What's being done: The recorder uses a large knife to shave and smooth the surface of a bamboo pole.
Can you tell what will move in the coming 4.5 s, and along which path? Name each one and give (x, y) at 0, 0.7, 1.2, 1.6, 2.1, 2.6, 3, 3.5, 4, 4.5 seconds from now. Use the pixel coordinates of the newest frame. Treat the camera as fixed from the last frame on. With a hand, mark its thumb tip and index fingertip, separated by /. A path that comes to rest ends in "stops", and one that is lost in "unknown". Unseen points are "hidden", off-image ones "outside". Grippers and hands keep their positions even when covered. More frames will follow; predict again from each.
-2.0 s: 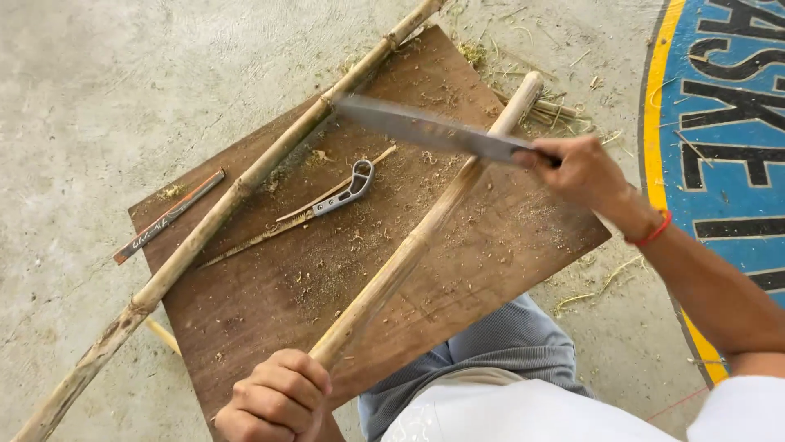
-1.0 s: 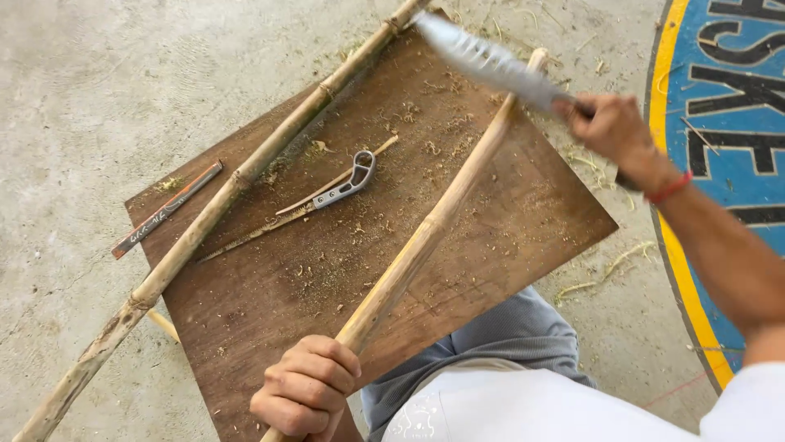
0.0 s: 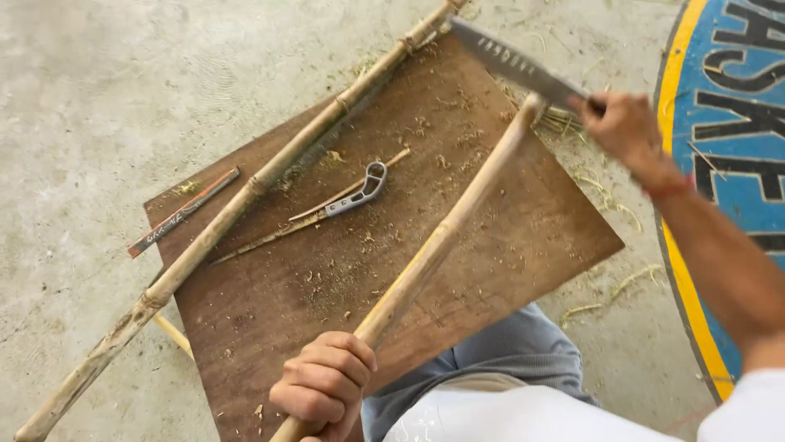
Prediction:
large steel knife: (546, 83) (564, 68) (550, 76) (485, 127) (560, 76) (461, 187) (589, 81) (515, 112) (555, 73) (458, 171)
pale shaved bamboo pole: (428, 254) (427, 249) (418, 259) (418, 256) (429, 264) (418, 259) (430, 265) (407, 248) (424, 257) (400, 241)
left hand: (319, 431)/(337, 408) (349, 374)/(322, 406) (300, 424)/(307, 425) outside/(325, 410) outside/(338, 412) (298, 420)/(340, 395) (306, 441)/(345, 407) (268, 426)/(317, 395) (348, 408)/(333, 416) (245, 363)/(303, 366)
right hand: (570, 102)/(585, 113) (578, 87)/(584, 102) (570, 103)/(581, 120) (533, 149)/(534, 157) (579, 97)/(588, 110) (524, 205)/(530, 206) (600, 101)/(613, 117) (556, 143)/(567, 149) (579, 94)/(586, 107) (517, 185)/(528, 197)

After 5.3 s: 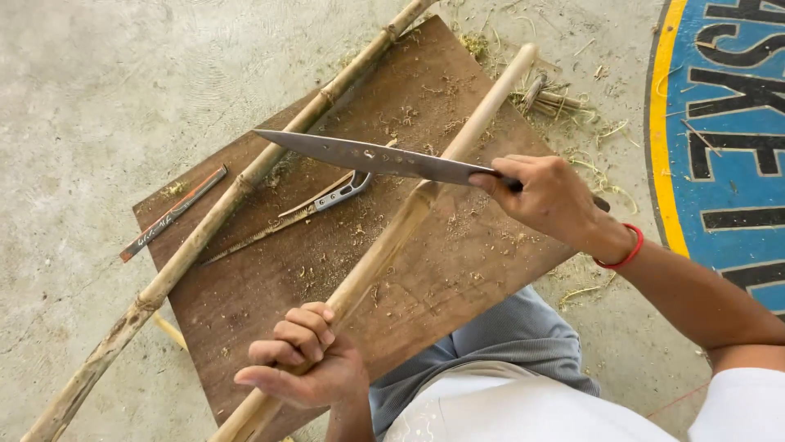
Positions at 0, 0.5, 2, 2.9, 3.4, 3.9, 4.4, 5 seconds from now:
large steel knife: (423, 166) (551, 44) (461, 140) (467, 121) (528, 55) (500, 71) (518, 64) (454, 127)
pale shaved bamboo pole: (389, 241) (380, 250) (400, 219) (398, 226) (396, 234) (403, 238) (411, 228) (409, 231)
left hand: (240, 383)/(296, 361) (237, 404)/(285, 356) (262, 364)/(302, 332) (271, 387)/(303, 341) (267, 368)/(305, 341) (289, 386)/(322, 351) (281, 366)/(318, 341) (299, 371)/(329, 341)
right hand: (482, 177)/(504, 188) (565, 58)/(573, 76) (514, 161)/(519, 170) (516, 142)/(528, 155) (553, 77)/(560, 92) (537, 98)/(545, 101) (546, 84)/(550, 90) (511, 151)/(526, 163)

